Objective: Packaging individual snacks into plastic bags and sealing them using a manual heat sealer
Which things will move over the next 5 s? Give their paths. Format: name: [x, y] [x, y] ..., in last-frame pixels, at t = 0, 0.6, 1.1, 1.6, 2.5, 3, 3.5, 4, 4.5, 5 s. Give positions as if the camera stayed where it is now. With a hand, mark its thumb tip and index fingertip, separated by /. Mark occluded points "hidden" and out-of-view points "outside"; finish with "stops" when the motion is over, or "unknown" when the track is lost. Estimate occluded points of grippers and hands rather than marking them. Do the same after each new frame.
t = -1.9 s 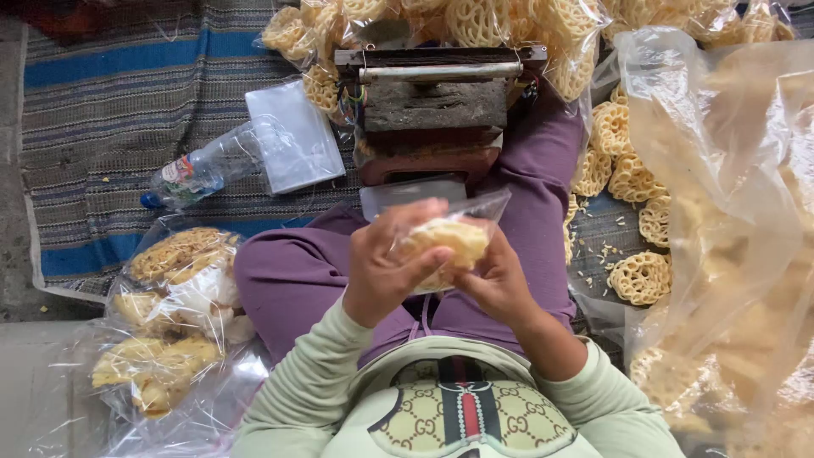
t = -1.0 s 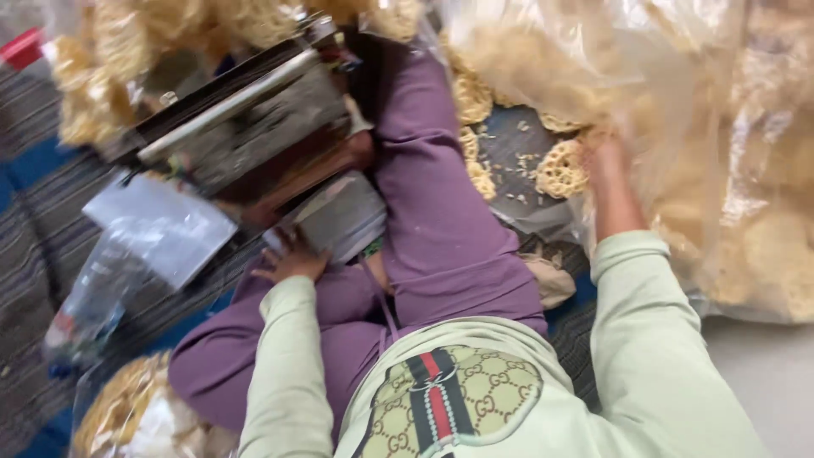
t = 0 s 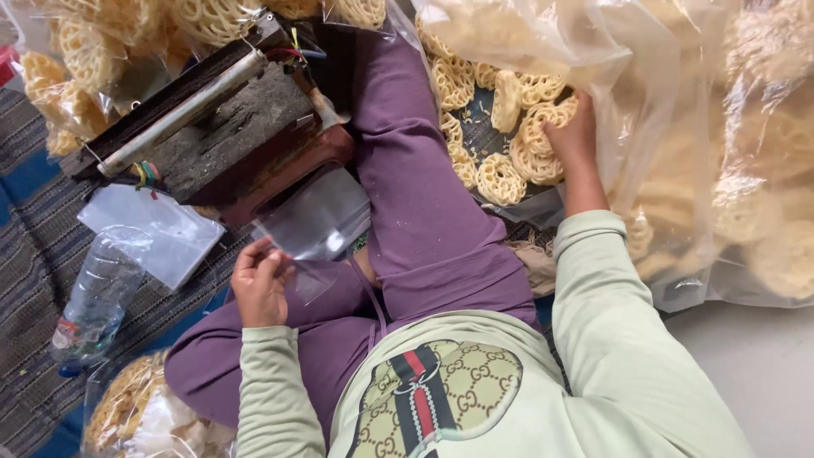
small clear plastic bag: [295, 265] [271, 294] [317, 301] [309, 290] [312, 294] [304, 283] [354, 324] [361, 341] [361, 346] [369, 342]
pair of round lattice crackers: [541, 144] [507, 143] [379, 198] [300, 288] [316, 275] [303, 274] [354, 303] [361, 316] [360, 330] [370, 338]
left hand: [278, 256]/[268, 239] [241, 267]/[235, 264] [267, 281]/[271, 282] [270, 298]/[265, 266] [309, 292]/[303, 256] [303, 282]/[288, 242] [346, 324]/[305, 261] [360, 313]/[359, 285] [369, 310]/[357, 273] [339, 331]/[367, 284]
right hand: [542, 124]/[576, 89] [513, 150]/[528, 132] [425, 228]/[426, 189] [355, 292]/[330, 291] [350, 284]/[336, 281] [334, 273]/[314, 282] [356, 259]/[332, 256] [361, 274]/[335, 254] [350, 323]/[321, 297] [366, 310]/[358, 310]

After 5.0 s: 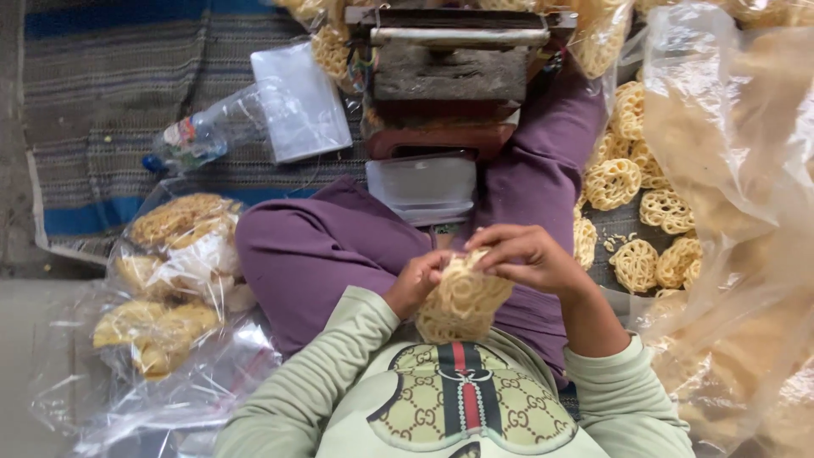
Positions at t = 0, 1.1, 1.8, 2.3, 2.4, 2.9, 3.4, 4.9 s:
small clear plastic bag: [458, 302] [458, 250] [451, 227] [452, 215] [454, 214] [469, 108] [462, 99] [444, 241]
pair of round lattice crackers: [460, 299] [452, 260] [450, 239] [449, 218] [453, 216] [469, 112] [462, 106] [443, 248]
left hand: [441, 276]/[467, 257] [438, 234]/[453, 195] [415, 196]/[422, 183] [401, 186]/[409, 174] [406, 188]/[416, 174] [418, 86]/[422, 92] [416, 50]/[418, 54] [402, 216]/[410, 215]
right hand: [485, 273]/[478, 269] [545, 218]/[530, 172] [509, 217]/[505, 213] [521, 206]/[521, 207] [512, 215]/[517, 202] [523, 80]/[522, 76] [520, 49]/[518, 55] [489, 223]/[474, 216]

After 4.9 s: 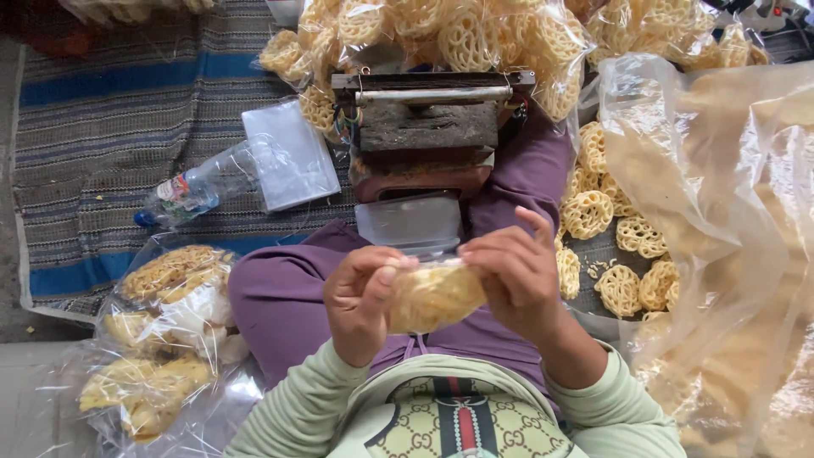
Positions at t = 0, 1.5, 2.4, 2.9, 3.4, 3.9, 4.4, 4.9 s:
small clear plastic bag: hidden hidden [391, 245] [364, 252] [346, 277] [444, 235] [443, 256] [450, 247]
pair of round lattice crackers: hidden hidden [591, 261] [619, 280] [623, 272] [542, 205] [471, 226] [477, 223]
left hand: [395, 268]/[402, 266] [400, 240]/[392, 215] [379, 226]/[368, 208] [345, 244]/[341, 226] [292, 248]/[299, 256] [433, 243]/[448, 221] [434, 254]/[447, 224] [436, 254]/[448, 216]
right hand: [475, 270]/[461, 263] [556, 421]/[568, 384] [582, 282]/[593, 272] [632, 287]/[638, 297] [633, 280]/[637, 286] [552, 234]/[558, 220] [483, 244]/[492, 239] [489, 245]/[500, 233]

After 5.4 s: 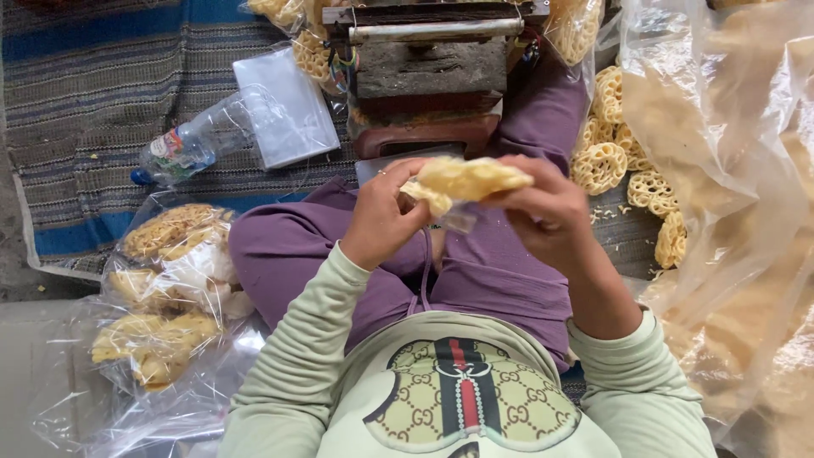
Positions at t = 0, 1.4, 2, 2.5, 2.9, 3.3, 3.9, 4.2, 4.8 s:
small clear plastic bag: [443, 206] [427, 283] [441, 232] [436, 202] [440, 143] [443, 99] [440, 103] [437, 164] [443, 214]
pair of round lattice crackers: [464, 182] [424, 294] [439, 245] [433, 204] [440, 142] [442, 107] [439, 112] [437, 166] [442, 216]
left hand: [423, 205]/[435, 165] [424, 282]/[430, 236] [412, 219]/[413, 212] [379, 187]/[389, 183] [397, 144]/[398, 142] [394, 50]/[396, 54] [392, 50]/[396, 56] [427, 137]/[428, 136] [444, 234]/[431, 194]
right hand: [495, 203]/[483, 203] [448, 265]/[454, 265] [501, 210]/[496, 199] [508, 189]/[500, 194] [490, 139]/[485, 135] [491, 42]/[491, 46] [496, 50]/[495, 54] [439, 139]/[435, 133] [424, 262]/[436, 213]

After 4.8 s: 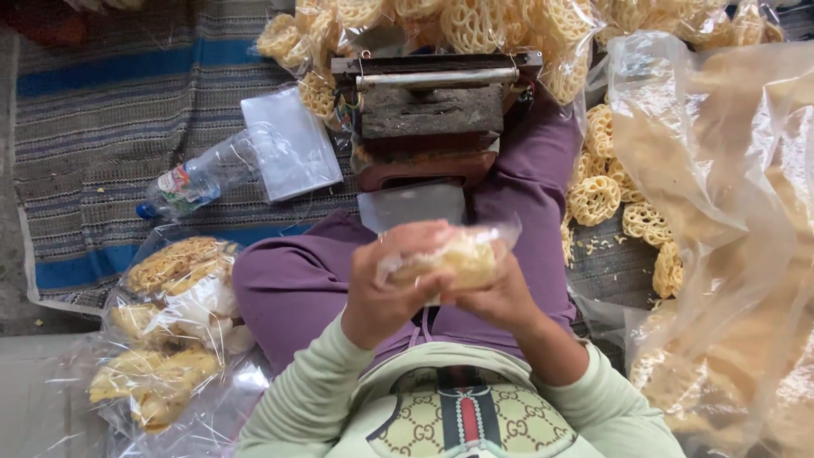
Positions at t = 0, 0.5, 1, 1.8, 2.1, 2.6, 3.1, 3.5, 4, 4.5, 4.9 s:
small clear plastic bag: hidden hidden hidden [402, 227] [398, 220] [419, 248] [426, 256] [404, 227] [431, 230] [442, 298] [459, 322]
pair of round lattice crackers: hidden hidden hidden [586, 179] [621, 201] [595, 200] [453, 268] [447, 273] [452, 236] [466, 263] [471, 290]
left hand: [454, 278]/[442, 239] [407, 223]/[400, 198] [398, 232]/[384, 202] [386, 219]/[377, 207] [354, 213]/[365, 196] [380, 237]/[393, 227] [410, 249]/[419, 223] [448, 272]/[471, 246] [444, 253]/[462, 217] [442, 319]/[446, 247] [437, 340]/[446, 293]
right hand: [433, 302]/[444, 253] [545, 163]/[530, 113] [564, 213]/[601, 175] [612, 166]/[607, 171] [633, 199]/[642, 215] [604, 226]/[620, 200] [488, 298]/[467, 276] [478, 299]/[463, 282] [480, 258]/[474, 222] [501, 246]/[502, 204] [512, 255]/[506, 230]

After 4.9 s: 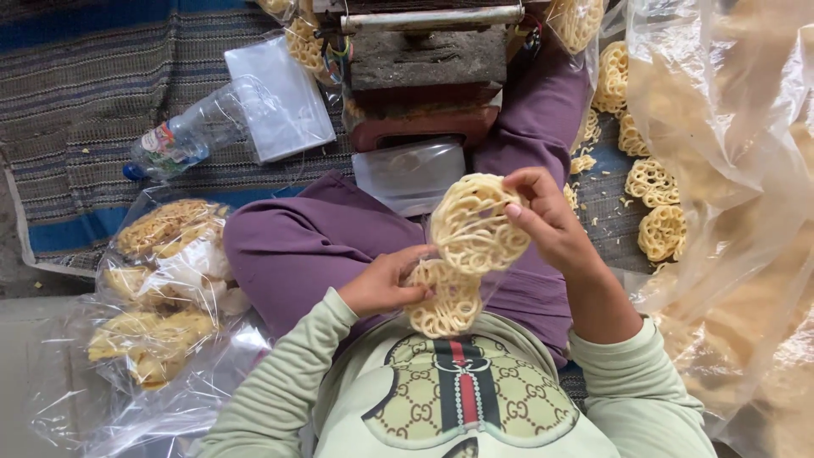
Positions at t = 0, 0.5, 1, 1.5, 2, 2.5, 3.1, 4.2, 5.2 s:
small clear plastic bag: [452, 282] [439, 285] [426, 296] [427, 253] [434, 213] [433, 196] [439, 85] [434, 184] hidden
pair of round lattice crackers: [466, 251] [443, 268] [427, 298] [423, 266] [429, 216] [430, 201] [439, 93] [428, 188] hidden
left hand: [429, 301]/[440, 254] [424, 234]/[439, 226] [423, 249]/[444, 227] [388, 223]/[418, 189] [387, 198]/[387, 201] [387, 178]/[391, 160] [391, 37]/[391, 39] [382, 150]/[383, 150] [413, 184]/[407, 170]
right hand: [509, 213]/[503, 188] [484, 225]/[474, 220] [461, 259]/[459, 262] [512, 213]/[492, 171] [494, 200]/[491, 203] [491, 199]/[490, 190] [488, 28]/[490, 33] [502, 141]/[490, 147] [589, 135]/[593, 122]

